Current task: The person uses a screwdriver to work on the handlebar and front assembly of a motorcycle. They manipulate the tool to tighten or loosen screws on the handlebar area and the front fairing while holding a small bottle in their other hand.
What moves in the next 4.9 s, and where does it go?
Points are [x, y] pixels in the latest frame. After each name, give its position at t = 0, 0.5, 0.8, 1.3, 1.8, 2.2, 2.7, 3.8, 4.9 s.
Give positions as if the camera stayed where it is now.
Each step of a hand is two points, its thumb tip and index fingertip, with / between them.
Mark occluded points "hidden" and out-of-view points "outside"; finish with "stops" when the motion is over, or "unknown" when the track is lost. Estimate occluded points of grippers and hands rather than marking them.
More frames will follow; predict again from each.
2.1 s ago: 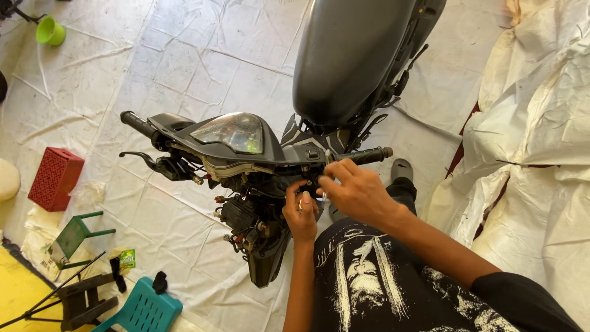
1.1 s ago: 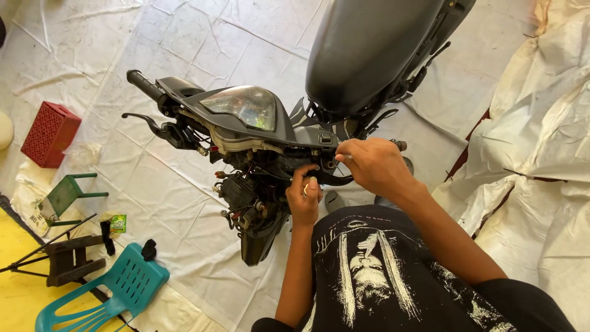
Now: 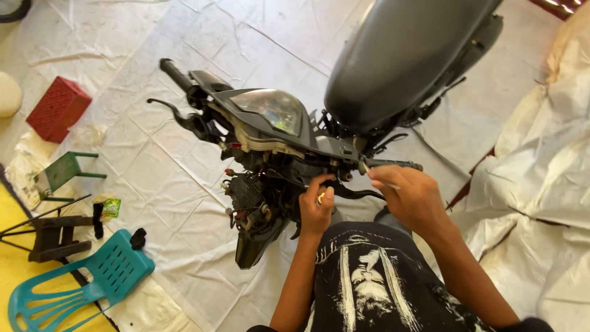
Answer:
slim clear-handled tool (screwdriver or brush): [376, 176] [371, 173] [371, 170] [372, 180] [373, 185] [376, 185] [383, 197] [384, 180] [416, 129]
small clear bottle: [322, 198] [321, 201] [323, 203] [323, 203] [325, 204] [325, 204] [328, 203] [335, 207] hidden
left hand: [332, 191]/[335, 180] [330, 193]/[334, 181] [332, 193]/[336, 181] [332, 195]/[335, 183] [335, 195]/[337, 181] [336, 195]/[338, 182] [336, 193]/[340, 183] [345, 200]/[346, 185] [377, 193]/[384, 199]
right hand: [372, 179]/[368, 177] [371, 177]/[367, 174] [363, 168]/[361, 167] [371, 186]/[365, 180] [373, 192]/[369, 190] [377, 191]/[375, 188] [400, 192]/[392, 190] [385, 175]/[387, 177] [420, 118]/[424, 126]

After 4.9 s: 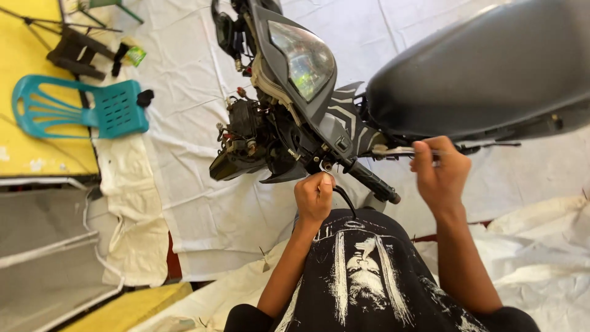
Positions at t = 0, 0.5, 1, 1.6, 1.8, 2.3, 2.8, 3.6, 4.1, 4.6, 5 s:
slim clear-handled tool (screwdriver or brush): [407, 150] [381, 151] [366, 130] [368, 124] [369, 129] [430, 180] [382, 209] [347, 167] [349, 172] [339, 155] [335, 149]
small clear bottle: hidden hidden hidden hidden hidden [302, 184] [298, 169] [263, 169] [261, 172] stops
left hand: [329, 178]/[333, 189] [336, 172]/[343, 180] [328, 184]/[338, 188] [324, 193]/[334, 190] [320, 193]/[331, 191] [309, 177]/[315, 182] [305, 167]/[302, 176] [266, 162]/[275, 176] [265, 166]/[273, 181] [264, 164]/[271, 183] [262, 162]/[270, 180]
right hand: [417, 143]/[416, 154] [407, 137]/[396, 144] [381, 108]/[373, 120] [382, 101]/[375, 114] [385, 103]/[377, 117] [461, 169]/[449, 174] [401, 227]/[399, 219] [349, 187]/[345, 184] [350, 198]/[349, 192] [340, 173]/[342, 172] [339, 167]/[340, 166]

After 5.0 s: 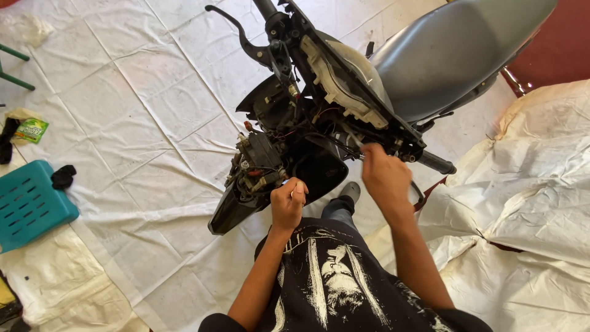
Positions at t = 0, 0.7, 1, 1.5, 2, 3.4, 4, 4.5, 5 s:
slim clear-handled tool (screwdriver or brush): [356, 140] [375, 152] [378, 149] [392, 175] [374, 155] [362, 162] [353, 150] [349, 147] [362, 183]
small clear bottle: [292, 194] [296, 194] [297, 196] [299, 198] [300, 197] [318, 216] [315, 215] [303, 201] hidden
left hand: [298, 181]/[307, 197] [301, 182]/[310, 196] [299, 181]/[309, 195] [296, 181]/[305, 194] [298, 181]/[306, 194] [314, 193]/[321, 205] [315, 196]/[318, 204] [306, 185]/[312, 197] [281, 169]/[291, 182]
right hand: [368, 154]/[366, 153] [388, 171]/[380, 168] [387, 170]/[382, 168] [399, 198]/[391, 193] [373, 176]/[367, 171] [363, 184]/[361, 178] [356, 172]/[352, 166] [349, 170]/[345, 164] [363, 208]/[357, 201]

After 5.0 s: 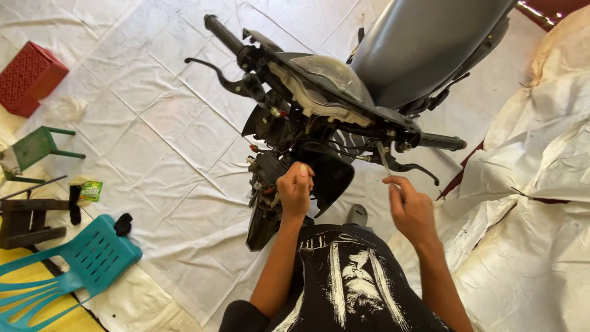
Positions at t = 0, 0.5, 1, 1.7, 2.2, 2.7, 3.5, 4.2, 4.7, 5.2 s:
slim clear-handled tool (screwdriver or brush): [385, 164] [375, 161] [383, 153] [384, 143] [388, 147] [372, 141] hidden hidden [387, 136] [389, 150]
left hand: [301, 166]/[314, 178] [315, 165]/[317, 178] [318, 170]/[320, 184] [313, 173]/[318, 187] [312, 178]/[318, 194] [312, 180]/[318, 195] [334, 154]/[329, 173] [328, 156]/[331, 173] [308, 159]/[315, 173] [307, 161]/[318, 176]
right hand: [392, 189]/[384, 183] [382, 177]/[383, 172] [394, 164]/[397, 168] [388, 149]/[391, 150] [396, 154]/[397, 153] [377, 149]/[378, 149] [374, 152]/[377, 153] [371, 141]/[373, 148] [391, 143]/[400, 143] [389, 150]/[399, 154]

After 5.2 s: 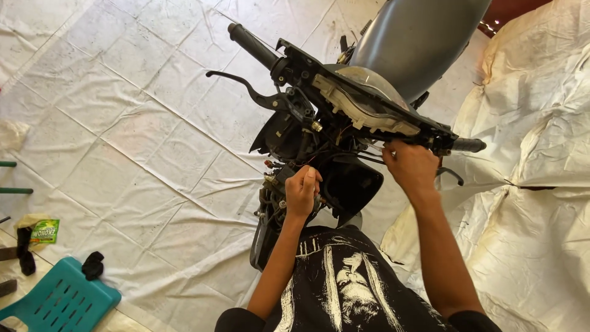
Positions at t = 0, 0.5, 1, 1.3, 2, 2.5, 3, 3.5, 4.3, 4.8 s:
slim clear-handled tool (screwdriver or brush): [384, 149] [381, 148] [381, 142] [382, 140] [378, 135] [385, 148] [369, 134] hidden hidden hidden
small clear bottle: hidden hidden [305, 193] [304, 199] [302, 192] [303, 192] [299, 201] [303, 223] [320, 208] [312, 183]
left hand: [310, 169]/[321, 183] [311, 169]/[322, 183] [300, 169]/[313, 182] [298, 170]/[313, 183] [305, 177]/[313, 192] [303, 177]/[313, 189] [295, 178]/[307, 192] [298, 199]/[308, 209] [323, 196]/[329, 207] [318, 171]/[319, 184]
right hand: [386, 150]/[394, 153] [382, 152]/[386, 149] [388, 143]/[392, 148] [386, 142]/[387, 145] [384, 135]/[388, 140] [381, 140]/[382, 144] [372, 143]/[379, 148] [351, 129]/[351, 139] [342, 126]/[342, 135] [349, 136]/[352, 145]

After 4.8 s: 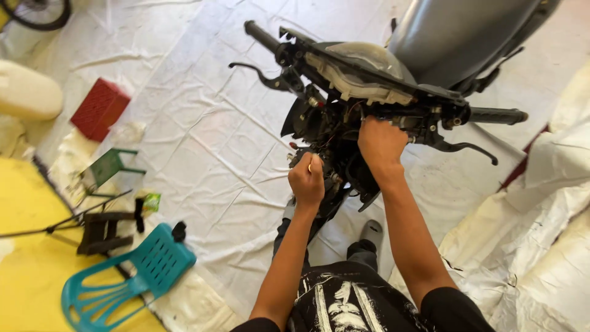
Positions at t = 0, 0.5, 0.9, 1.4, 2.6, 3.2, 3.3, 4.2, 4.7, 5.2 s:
slim clear-handled tool (screwdriver or brush): hidden [370, 148] [361, 144] [348, 135] [348, 141] [344, 140] [348, 144] [347, 140] [351, 143] [350, 145]
small clear bottle: [311, 168] [307, 175] [303, 182] [300, 187] [300, 197] [298, 198] stops
left hand: [315, 156]/[321, 170] [337, 129]/[333, 144] [334, 132]/[328, 148] [301, 181]/[304, 195] [302, 186]/[306, 200] [299, 189]/[303, 202] [299, 189]/[303, 203] [300, 193]/[304, 205] stops
right hand: [368, 124]/[372, 134] [372, 161]/[375, 166] [359, 159]/[361, 162] [343, 148]/[342, 152] [346, 153]/[336, 153] [339, 150]/[330, 152] [346, 158]/[336, 157] [345, 154]/[334, 153] [347, 156]/[336, 157] [346, 157]/[337, 157]

